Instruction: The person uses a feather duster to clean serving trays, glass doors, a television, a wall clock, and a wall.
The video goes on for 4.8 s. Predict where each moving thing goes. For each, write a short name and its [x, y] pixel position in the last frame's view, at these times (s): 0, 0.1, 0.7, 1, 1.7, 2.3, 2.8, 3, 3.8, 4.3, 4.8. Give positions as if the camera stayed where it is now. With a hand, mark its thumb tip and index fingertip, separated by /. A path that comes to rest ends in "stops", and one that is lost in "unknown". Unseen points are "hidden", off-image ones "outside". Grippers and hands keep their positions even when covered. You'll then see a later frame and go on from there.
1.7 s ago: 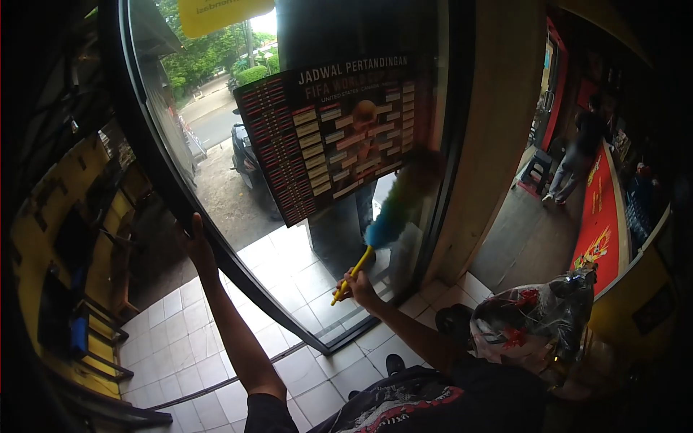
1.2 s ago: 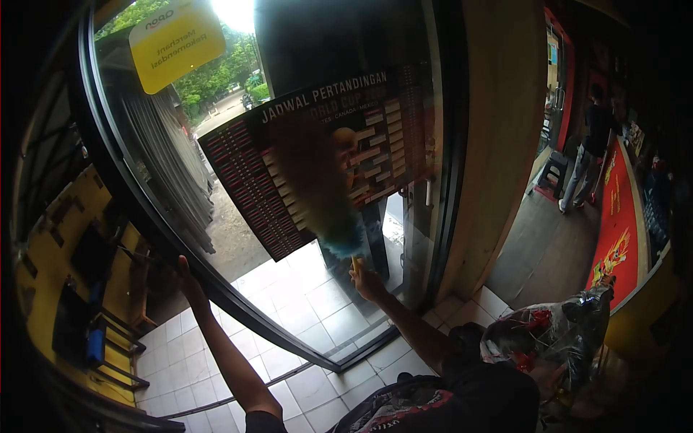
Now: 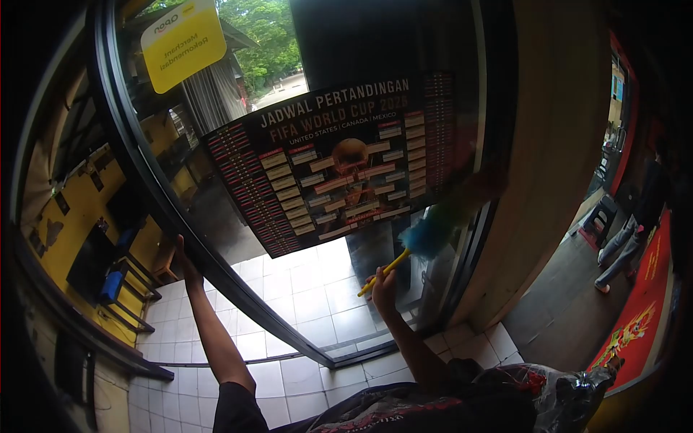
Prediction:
rainbow feather duster with yellow handle: [442, 222] [432, 208] [333, 193] [457, 185] [392, 236] [340, 274] [287, 160] [262, 268] [357, 300] [429, 259] [349, 236]
right hand: [377, 266]/[377, 266] [369, 255]/[370, 253] [370, 272]/[375, 265] [402, 245]/[412, 235] outside [285, 341]/[290, 343] [260, 261]/[267, 259] [279, 342]/[285, 340] [291, 350]/[293, 349] [361, 271]/[358, 275] [299, 318]/[308, 310]

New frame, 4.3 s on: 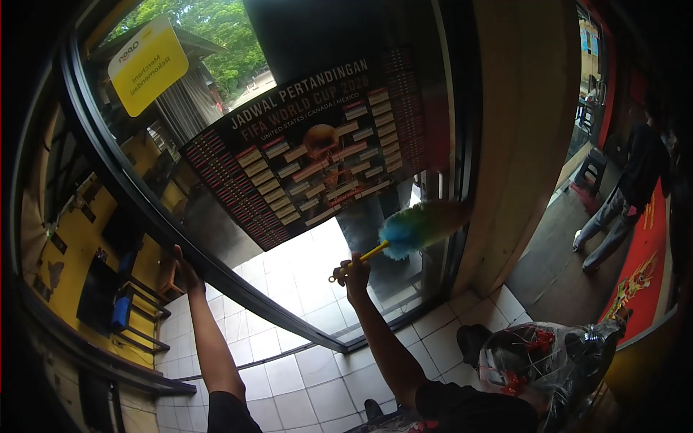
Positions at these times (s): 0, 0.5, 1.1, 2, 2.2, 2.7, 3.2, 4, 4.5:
rainbow feather duster with yellow handle: [417, 229] [335, 219] [235, 238] [344, 222] [355, 243] [369, 267] [369, 283] [362, 311] [355, 321]
right hand: [352, 250]/[350, 255] [300, 305]/[307, 296] [299, 294]/[297, 283] [321, 310]/[326, 305] [321, 310]/[331, 304] [328, 292]/[326, 295] [337, 290]/[336, 290] [347, 324]/[347, 323] [371, 321]/[376, 322]

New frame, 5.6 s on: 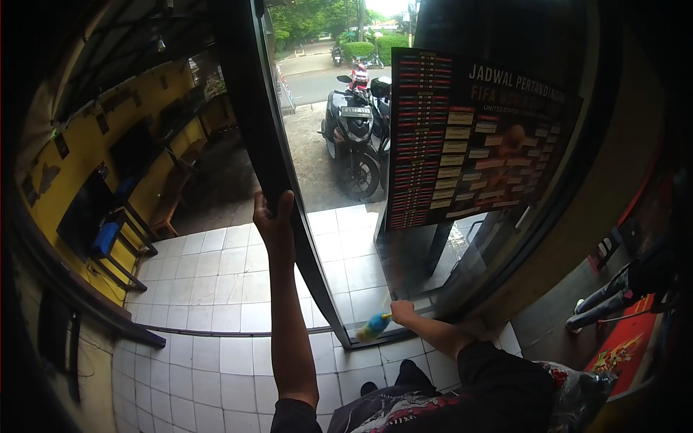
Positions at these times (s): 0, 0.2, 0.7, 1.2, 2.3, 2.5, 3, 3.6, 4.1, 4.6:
rainbow feather duster with yellow handle: [375, 325] [389, 323] [381, 328] [397, 324] [370, 324] [412, 315] [474, 307] [495, 231] [459, 141] [505, 194]
right hand: [394, 314]/[395, 311] [409, 308]/[410, 305] [419, 322]/[419, 319] [422, 317]/[423, 317] [412, 310]/[412, 310] [443, 299]/[445, 297] [469, 315]/[469, 330] [417, 275]/[420, 298] [398, 241]/[410, 258] [421, 248]/[425, 263]

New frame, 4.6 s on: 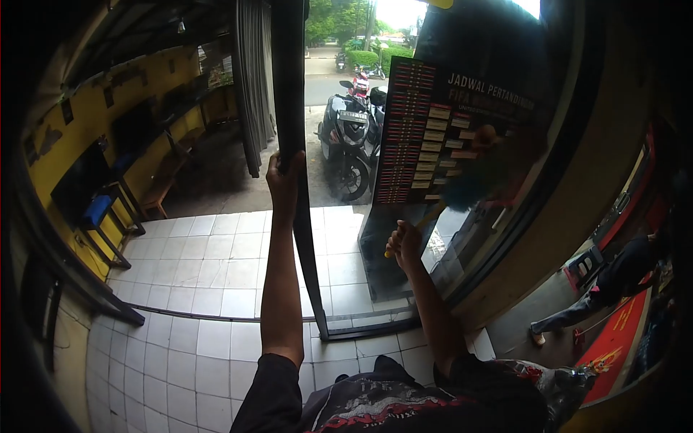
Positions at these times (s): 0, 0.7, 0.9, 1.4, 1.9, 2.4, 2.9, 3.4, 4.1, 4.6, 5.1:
rainbow feather duster with yellow handle: [476, 182] [488, 208] [484, 252] [422, 294] [409, 299] [359, 315] [374, 315] [383, 317] [389, 312] [395, 311] [387, 313]
right hand: [402, 223]/[405, 238] [420, 237]/[422, 251] [440, 256]/[433, 264] [374, 319]/[369, 325] [388, 310]/[386, 315] [363, 324]/[361, 328] [371, 324]/[371, 329] [378, 320]/[378, 322] [403, 319]/[402, 320] [402, 317]/[401, 318] [397, 322]/[397, 324]

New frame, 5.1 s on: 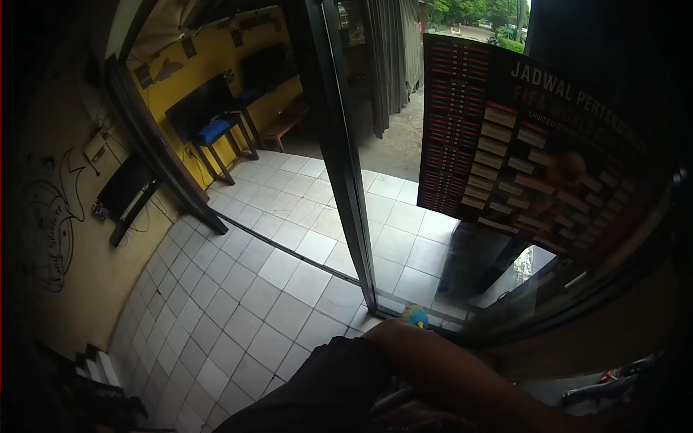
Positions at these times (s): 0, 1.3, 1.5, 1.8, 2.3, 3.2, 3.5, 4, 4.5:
rainbow feather duster with yellow handle: [416, 317] [406, 303] [466, 322] [521, 307] [526, 264] [469, 202] [584, 276] [480, 31] outside
right hand: [419, 331]/[418, 333] [432, 320]/[429, 323] [461, 321]/[455, 322] [480, 299]/[472, 298] [462, 255]/[469, 253] [497, 289]/[510, 278] [515, 302]/[524, 296] [532, 196]/[539, 170] [554, 129]/[557, 117]

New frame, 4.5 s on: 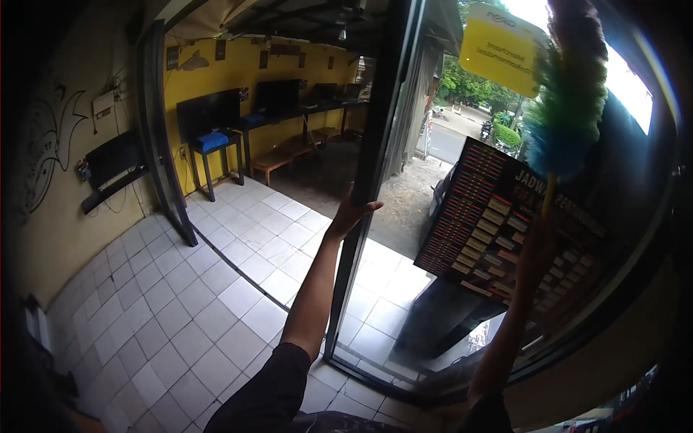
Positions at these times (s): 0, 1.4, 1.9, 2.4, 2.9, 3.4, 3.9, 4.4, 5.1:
rainbow feather duster with yellow handle: [565, 108] [277, 302] [214, 228] [176, 197] [175, 136] [159, 68] [169, 150] [162, 56] [188, 169]
left hand: [381, 206]/[369, 186] [210, 284]/[209, 290] [170, 278]/[173, 282] [155, 263]/[157, 265] [160, 222]/[162, 223] [162, 204]/[163, 206] [156, 208]/[157, 210] [160, 210]/[161, 211] [156, 205]/[156, 207]
right hand: [536, 220]/[540, 211] [282, 283]/[283, 280] [211, 236]/[210, 236] [180, 215]/[183, 220] [180, 162]/[181, 163] [166, 92]/[168, 91] [173, 170]/[175, 169] [166, 69]/[169, 70] [197, 187]/[198, 191]

